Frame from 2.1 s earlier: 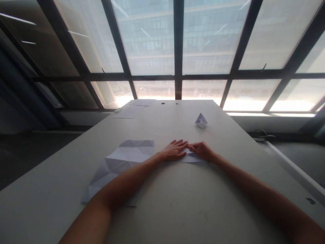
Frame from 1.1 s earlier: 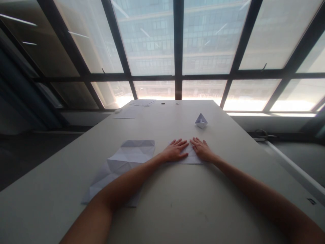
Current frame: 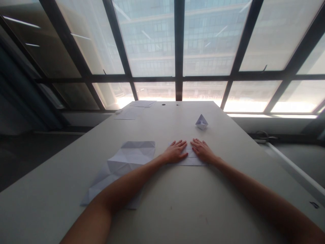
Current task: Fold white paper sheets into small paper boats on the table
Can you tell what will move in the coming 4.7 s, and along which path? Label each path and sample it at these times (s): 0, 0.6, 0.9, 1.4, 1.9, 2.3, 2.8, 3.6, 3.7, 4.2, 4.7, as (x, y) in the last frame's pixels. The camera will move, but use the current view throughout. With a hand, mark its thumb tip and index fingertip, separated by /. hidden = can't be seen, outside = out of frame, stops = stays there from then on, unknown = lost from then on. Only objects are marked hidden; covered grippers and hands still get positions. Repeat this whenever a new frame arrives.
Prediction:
folded white paper sheet: (189, 155) (188, 155) (188, 155) (189, 155) (188, 154) (187, 154) (186, 154) (184, 152) (183, 151) (185, 152) (188, 154)
left hand: (188, 154)/(189, 143) (188, 154)/(188, 143) (188, 154)/(189, 143) (188, 155)/(192, 147) (187, 152)/(188, 143) (186, 151)/(185, 142) (185, 151)/(186, 142) (180, 145)/(177, 138) (179, 144)/(175, 136) (182, 145)/(183, 133) (188, 152)/(193, 150)
right hand: (193, 148)/(190, 143) (190, 152)/(185, 144) (191, 150)/(187, 143) (193, 148)/(191, 141) (191, 152)/(187, 145) (191, 152)/(186, 147) (188, 154)/(184, 145) (189, 152)/(185, 144) stops

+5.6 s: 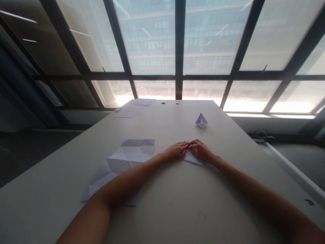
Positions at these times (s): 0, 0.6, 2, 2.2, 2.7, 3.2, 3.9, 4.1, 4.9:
folded white paper sheet: (189, 155) (191, 156) (188, 150) (187, 150) (187, 150) (187, 149) stops
left hand: (186, 151)/(192, 146) (189, 159)/(195, 150) (188, 159)/(193, 147) (189, 158)/(193, 148) (189, 159)/(193, 149) (189, 157)/(193, 151) stops
right hand: (191, 149)/(187, 150) (193, 149)/(186, 142) (192, 147)/(188, 144) (192, 147)/(188, 146) (192, 148)/(187, 148) stops

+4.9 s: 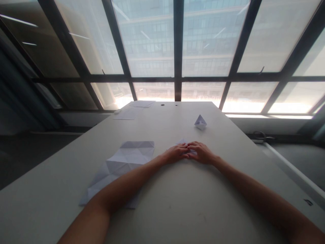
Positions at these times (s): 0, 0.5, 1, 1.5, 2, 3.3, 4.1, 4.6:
left hand: (189, 157)/(193, 153) (188, 158)/(192, 150) (188, 153)/(189, 149) (178, 146)/(183, 144) (188, 156)/(188, 144) (179, 145)/(183, 144) (185, 151)/(183, 142) (185, 151)/(184, 142)
right hand: (188, 155)/(185, 150) (188, 156)/(184, 147) (189, 149)/(187, 150) (195, 146)/(190, 140) (189, 151)/(187, 142) (195, 144)/(191, 146) (194, 148)/(191, 142) (189, 150)/(189, 142)

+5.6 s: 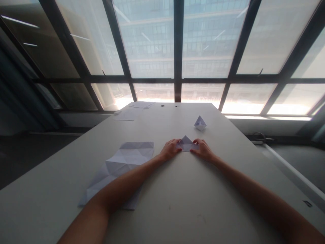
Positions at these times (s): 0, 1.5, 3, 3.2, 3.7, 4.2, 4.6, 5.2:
left hand: (181, 149)/(181, 140) (179, 146)/(180, 144) (179, 143)/(178, 144) (180, 143)/(180, 145) (176, 143)/(177, 140) stops
right hand: (191, 150)/(193, 143) (193, 145)/(194, 146) (196, 143)/(198, 145) (196, 143)/(198, 145) (196, 143)/(197, 145) (196, 143)/(198, 145) (194, 143)/(196, 146) (199, 142)/(198, 142)

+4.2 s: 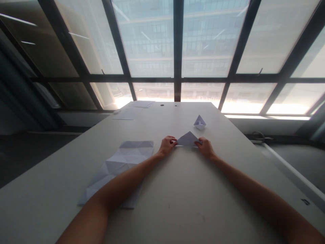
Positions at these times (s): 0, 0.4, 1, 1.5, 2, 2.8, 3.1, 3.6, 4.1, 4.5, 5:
folded white paper sheet: (188, 140) (187, 141) (186, 141) (186, 140) (185, 139) (186, 138) (185, 136) (187, 140) (188, 146) (185, 153) (185, 153)
left hand: (177, 143)/(178, 141) (178, 143)/(180, 143) (176, 142)/(178, 141) (175, 142)/(178, 141) (176, 141)/(178, 141) (176, 141)/(178, 140) (176, 140)/(178, 139) (177, 142)/(178, 137) (180, 151)/(188, 148) (183, 156)/(190, 150) (184, 156)/(190, 148)
right hand: (195, 142)/(197, 144) (194, 142)/(195, 145) (199, 141)/(197, 141) (198, 145)/(199, 145) (196, 146)/(196, 146) (200, 139)/(200, 136) (198, 138)/(197, 137) (200, 139)/(199, 138) (200, 143)/(198, 145) (192, 147)/(188, 146) (191, 144)/(190, 139)

